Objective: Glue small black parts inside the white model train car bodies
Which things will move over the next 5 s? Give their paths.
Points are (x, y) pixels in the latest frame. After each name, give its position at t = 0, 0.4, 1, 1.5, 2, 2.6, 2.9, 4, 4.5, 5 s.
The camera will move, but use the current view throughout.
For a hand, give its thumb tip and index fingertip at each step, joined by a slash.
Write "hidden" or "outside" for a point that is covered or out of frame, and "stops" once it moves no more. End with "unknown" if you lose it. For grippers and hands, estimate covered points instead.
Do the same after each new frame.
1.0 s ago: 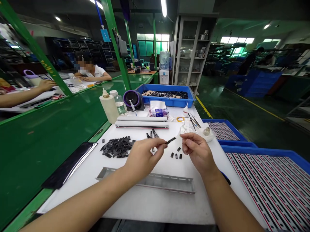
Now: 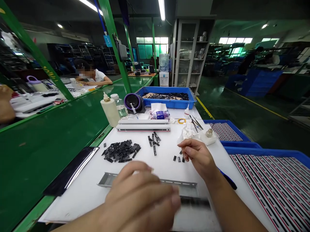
black plastic strip: (191, 202) (177, 152) (192, 178) (183, 160) (182, 164) (182, 168) (182, 169) (179, 153) stops
left hand: (167, 183)/(179, 183) (175, 153)/(173, 157) (192, 174)/(191, 178) (178, 162)/(180, 161) (176, 182)/(170, 174) (174, 180)/(166, 182) (172, 180)/(169, 187) (166, 158)/(170, 159) (164, 158)/(168, 156) (167, 158)/(166, 158)
right hand: (185, 149)/(179, 146) (182, 151)/(180, 147) (206, 164)/(202, 161) (195, 151)/(192, 150) (193, 153)/(189, 152) (191, 155)/(188, 155) (191, 154)/(187, 154) (190, 146)/(189, 146) stops

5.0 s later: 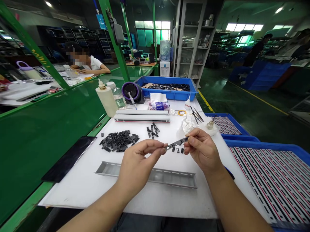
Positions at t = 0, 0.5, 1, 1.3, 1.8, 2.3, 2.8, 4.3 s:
black plastic strip: (177, 143) (174, 144) (176, 144) (175, 144) (171, 144) (176, 149) (182, 138) (192, 135)
left hand: (165, 149)/(164, 148) (163, 145)/(162, 145) (164, 148)/(164, 147) (160, 149)/(165, 148) (158, 143)/(165, 137) (175, 152)/(178, 155) (181, 142)/(183, 148) (181, 138)/(181, 142)
right hand: (188, 138)/(188, 138) (186, 140)/(186, 140) (187, 138)/(188, 138) (186, 138)/(186, 137) (180, 139)/(181, 140) (179, 147)/(179, 147) (186, 140)/(186, 143) (192, 135)/(192, 138)

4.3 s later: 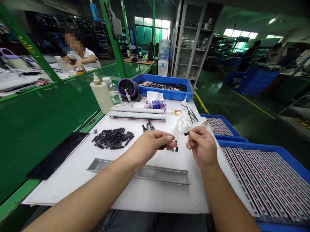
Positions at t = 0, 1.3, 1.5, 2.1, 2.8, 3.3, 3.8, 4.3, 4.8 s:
black plastic strip: (187, 134) (177, 135) (173, 138) (177, 144) (181, 153) stops
black plastic strip: hidden hidden hidden hidden (145, 131) (145, 131) (176, 134) (178, 140) (189, 137)
left hand: (176, 137)/(175, 140) (175, 133)/(169, 135) (173, 140)/(169, 139) (173, 145)/(174, 149) (140, 128)/(147, 128) (145, 127)/(147, 129) (168, 137)/(168, 137) (174, 143)/(177, 144) (174, 142)/(176, 143)
right hand: (186, 134)/(187, 136) (179, 135)/(178, 133) (177, 135)/(175, 134) (181, 140)/(181, 143) (185, 148)/(182, 152) (182, 140)/(180, 144) (180, 134)/(178, 140) (182, 139)/(182, 139) (189, 137)/(189, 139)

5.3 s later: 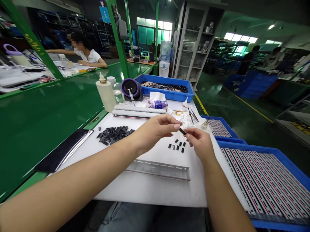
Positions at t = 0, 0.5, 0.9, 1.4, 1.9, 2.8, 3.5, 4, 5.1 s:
black plastic strip: (183, 131) (183, 132) (184, 133) (193, 141) (190, 133) hidden hidden hidden hidden
black plastic strip: (151, 136) (151, 136) (151, 136) (151, 136) (151, 136) (151, 136) (169, 134) (178, 138) hidden
left hand: (182, 127)/(175, 127) (183, 131)/(177, 129) (183, 138)/(182, 140) (189, 143)/(190, 146) (192, 138)/(187, 137) (135, 131)/(134, 135) (165, 136)/(164, 136) (174, 141)/(175, 143) unknown
right hand: (186, 136)/(183, 132) (187, 133)/(186, 131) (187, 133)/(187, 132) (193, 138)/(192, 140) (193, 131)/(193, 134) (174, 137)/(173, 139) (180, 134)/(178, 133) (182, 135)/(182, 136) (179, 143)/(178, 141)

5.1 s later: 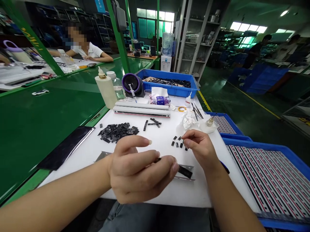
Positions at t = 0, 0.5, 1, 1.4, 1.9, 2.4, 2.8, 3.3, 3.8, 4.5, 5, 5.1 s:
black plastic strip: hidden hidden (180, 156) (178, 140) (180, 137) (180, 135) (181, 136) (182, 136) (176, 141) (170, 144) (165, 143) (153, 139)
right hand: (183, 141)/(182, 139) (182, 141)/(181, 140) (183, 141)/(180, 139) (183, 141)/(181, 138) (185, 141)/(182, 137) (192, 137)/(188, 134) (187, 139)/(184, 135) (188, 140)/(185, 134) (182, 144)/(181, 141) (175, 147)/(174, 149) (178, 144)/(181, 145) (195, 134)/(198, 139)

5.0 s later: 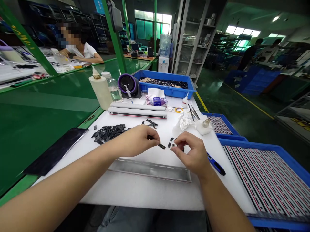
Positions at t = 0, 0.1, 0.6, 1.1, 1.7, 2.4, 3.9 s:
black plastic strip: (160, 145) (148, 141) (133, 144) (135, 141) stops
blue utility knife: (216, 164) (216, 164) (207, 157) (155, 128) (159, 139) (153, 141) (149, 141)
left hand: (160, 142)/(158, 147) (147, 142)/(146, 145) (131, 139)/(136, 137) (131, 135)/(136, 133) (135, 136)/(139, 134) (137, 141)/(137, 139) (137, 141)/(137, 140)
right hand: (174, 146)/(177, 147) (191, 135)/(194, 140) (213, 162)/(213, 153) (163, 133)/(159, 132) (164, 143)/(157, 136) (159, 148)/(149, 141) (160, 152)/(148, 145)

